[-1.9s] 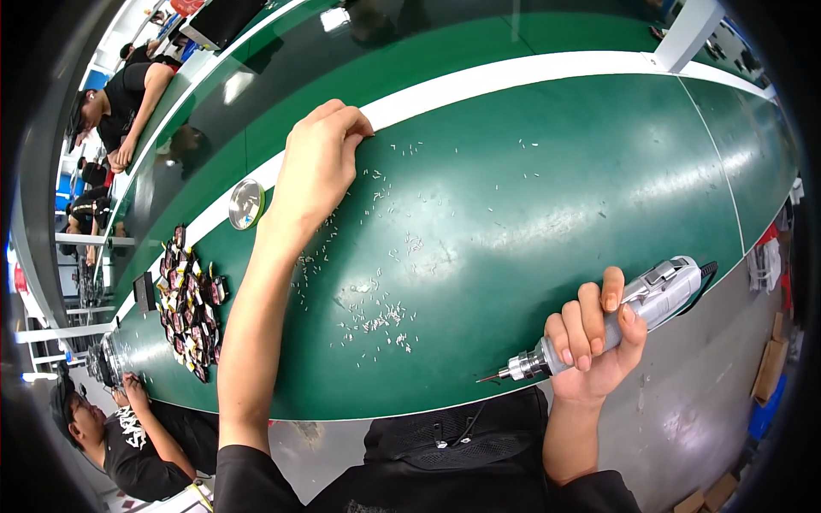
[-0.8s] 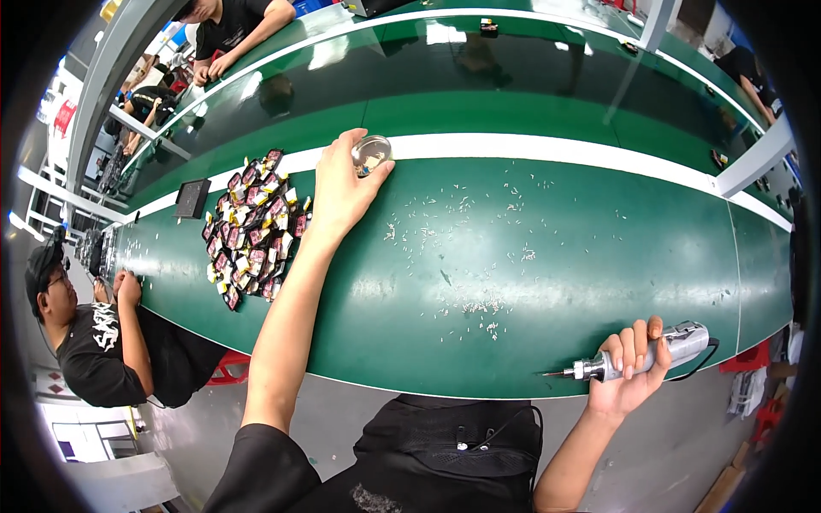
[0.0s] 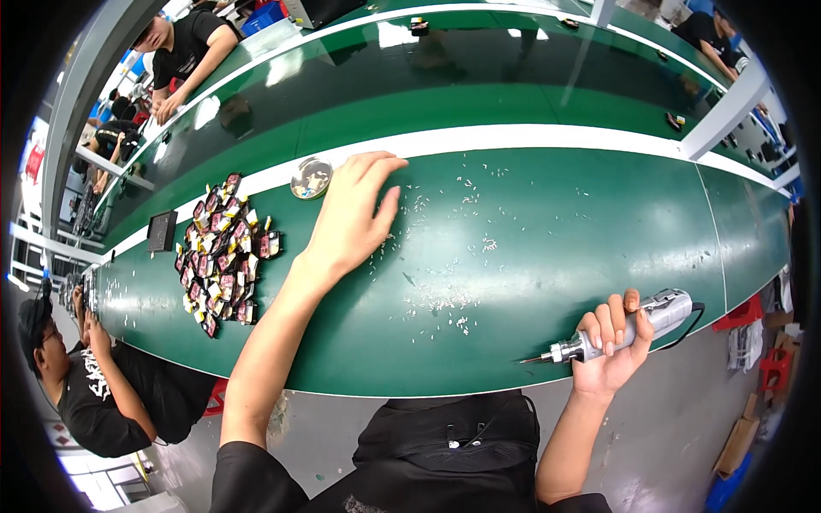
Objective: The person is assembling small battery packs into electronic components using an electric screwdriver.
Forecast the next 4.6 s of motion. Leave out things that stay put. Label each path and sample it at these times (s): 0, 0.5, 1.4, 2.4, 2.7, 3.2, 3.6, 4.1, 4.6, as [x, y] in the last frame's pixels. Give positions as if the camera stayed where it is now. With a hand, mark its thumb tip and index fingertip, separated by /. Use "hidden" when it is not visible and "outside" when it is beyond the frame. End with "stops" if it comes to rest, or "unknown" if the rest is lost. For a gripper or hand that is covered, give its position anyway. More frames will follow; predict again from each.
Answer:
bunch of tiny silver screws: [443, 272] [454, 272] [423, 243] [425, 245] [437, 249] [430, 252] [416, 242] [433, 265] [403, 243]
left hand: [391, 189]/[398, 162] [453, 195]/[461, 172] [512, 263]/[488, 192] [549, 280]/[541, 216] [464, 296]/[443, 223] [427, 308]/[398, 242] [484, 309]/[482, 240] [450, 256]/[435, 192] [512, 311]/[508, 238]

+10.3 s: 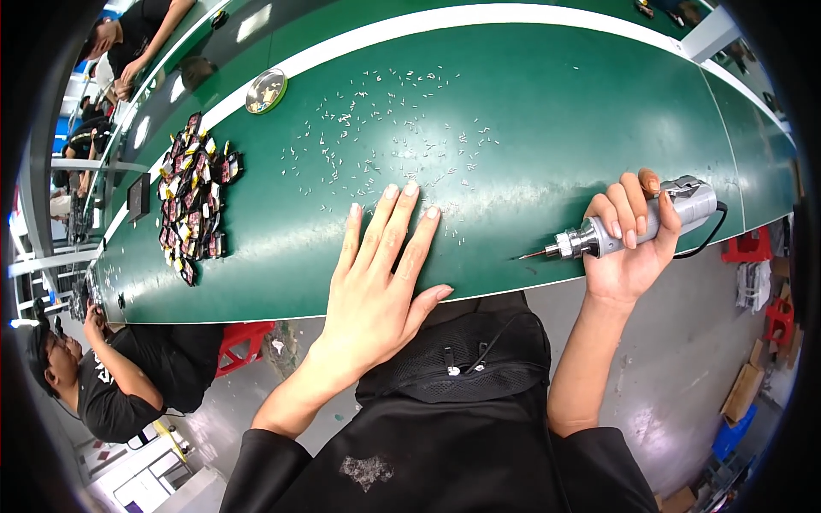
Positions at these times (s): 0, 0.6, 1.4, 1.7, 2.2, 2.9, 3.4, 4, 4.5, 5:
silver electric screwdriver: [638, 224] [638, 224] [634, 222] [657, 217] [655, 229] [616, 299] [615, 297] [709, 231] [680, 209] [677, 209]
black component with battery pack: hidden outside outside outside outside [570, 231] [577, 243] [576, 253] stops
left hand: [438, 286]/[435, 210] [348, 206]/[350, 180] [356, 163]/[357, 169] [441, 51]/[454, 8] [463, 8]/outside [545, 230]/[567, 212] [540, 259]/[567, 230] [520, 278]/[555, 236] [534, 277]/[555, 239] [532, 275]/[559, 234]
right hand: [668, 196]/[659, 193] [666, 198]/[656, 193] [650, 199]/[639, 197] [673, 197]/[663, 194] [667, 211]/[657, 207] [627, 288]/[613, 285] [609, 282]/[596, 277] [757, 217]/[733, 209] [717, 192]/[696, 198] [673, 213]/[659, 217]

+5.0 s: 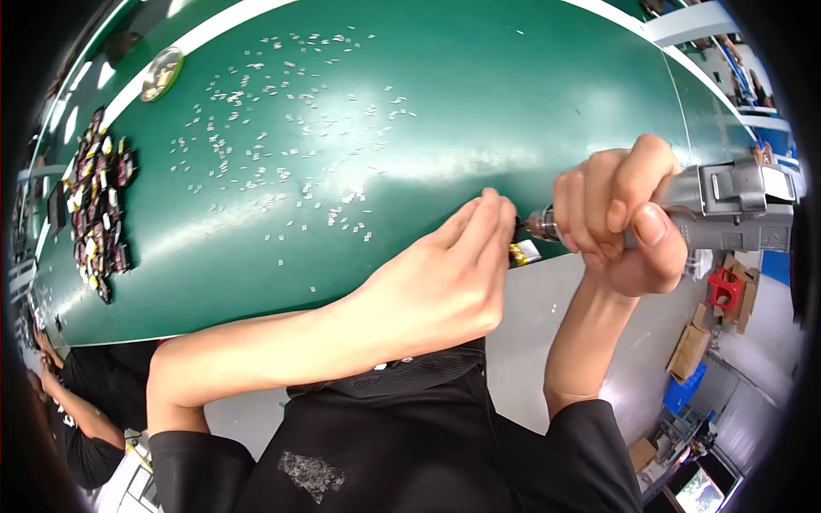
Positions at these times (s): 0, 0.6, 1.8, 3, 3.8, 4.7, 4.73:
silver electric screwdriver: [654, 218] [608, 246] [606, 276] [602, 328] [604, 244] stops
black component with battery pack: [518, 242] [134, 226] stops
left hand: [463, 268]/[494, 222] [213, 271]/[201, 242] [311, 289]/[320, 267] [423, 332]/[434, 329] outside outside outside
right hand: [651, 225]/[629, 222] [650, 235]/[635, 221] [639, 263]/[626, 254] [675, 324]/[661, 303] [633, 224]/[618, 222] [616, 230]/[606, 228] [616, 232]/[607, 229]

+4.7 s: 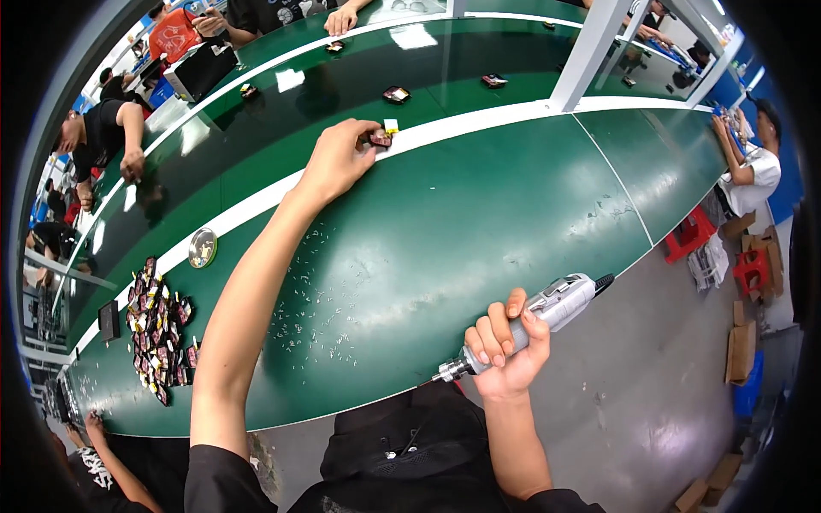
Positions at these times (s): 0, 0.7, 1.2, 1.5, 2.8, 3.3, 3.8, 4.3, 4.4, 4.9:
silver electric screwdriver: [526, 324] [534, 364] [501, 373] [491, 375] [508, 310] [499, 317] [529, 313] [504, 318] stops
black component with battery pack: [380, 136] [435, 252] [443, 311] [448, 345] [448, 349] [444, 350] [162, 322] hidden hidden hidden
left hand: [369, 148]/[375, 125] [422, 249]/[419, 236] [433, 311]/[441, 295] [426, 357]/[441, 332] [420, 365]/[438, 338] [426, 366]/[442, 337] [164, 336]/[153, 311] [220, 300]/[221, 291] [222, 300]/[224, 291] [271, 336]/[264, 338]
right hand: [530, 312]/[518, 314] [547, 349]/[535, 353] [498, 365]/[486, 366] [484, 364]/[473, 365] [531, 283]/[515, 298] [497, 307]/[495, 315] [555, 292]/[538, 287] [516, 293]/[505, 296] stops

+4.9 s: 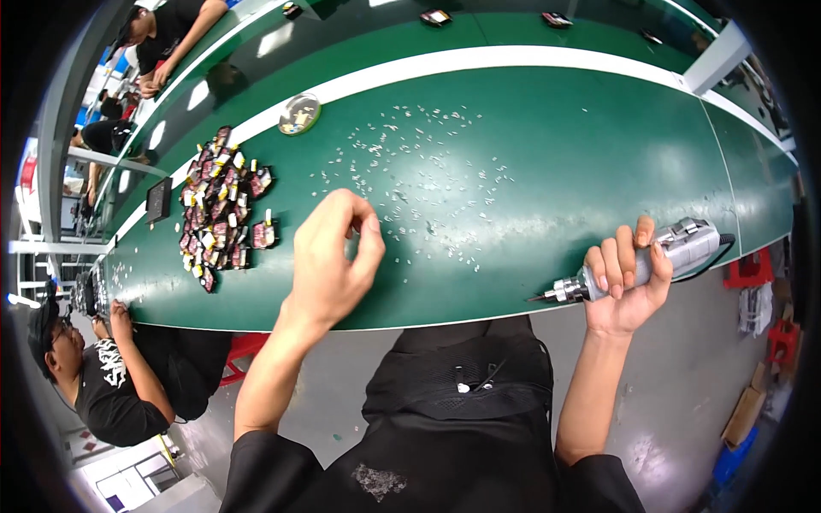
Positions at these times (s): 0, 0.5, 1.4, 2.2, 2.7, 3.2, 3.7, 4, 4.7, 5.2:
silver electric screwdriver: [638, 265] [649, 316] [650, 327] [636, 259] [639, 270] [634, 322] [622, 323] [610, 317] [686, 282] [666, 254]
black component with battery pack: [436, 18] [436, 18] [436, 18] [436, 18] [509, 73] [592, 254] [599, 260] [601, 265] [589, 268] [578, 261]
left hand: [372, 221]/[366, 220] [499, 310]/[509, 318] [514, 320]/[512, 324] [367, 49]/[349, 37] [481, 101]/[496, 72] [546, 272]/[567, 249] [547, 267]/[571, 252] [543, 285]/[570, 263] [533, 296]/[565, 268] [532, 293]/[561, 267]
right hand: [660, 241]/[646, 242] [712, 301]/[698, 288] [704, 321]/[690, 312] [658, 241]/[647, 242] [653, 256]/[642, 256] [653, 308]/[639, 310] [633, 307]/[622, 308] [601, 298]/[592, 297] [732, 268]/[708, 263] [713, 233]/[685, 229]

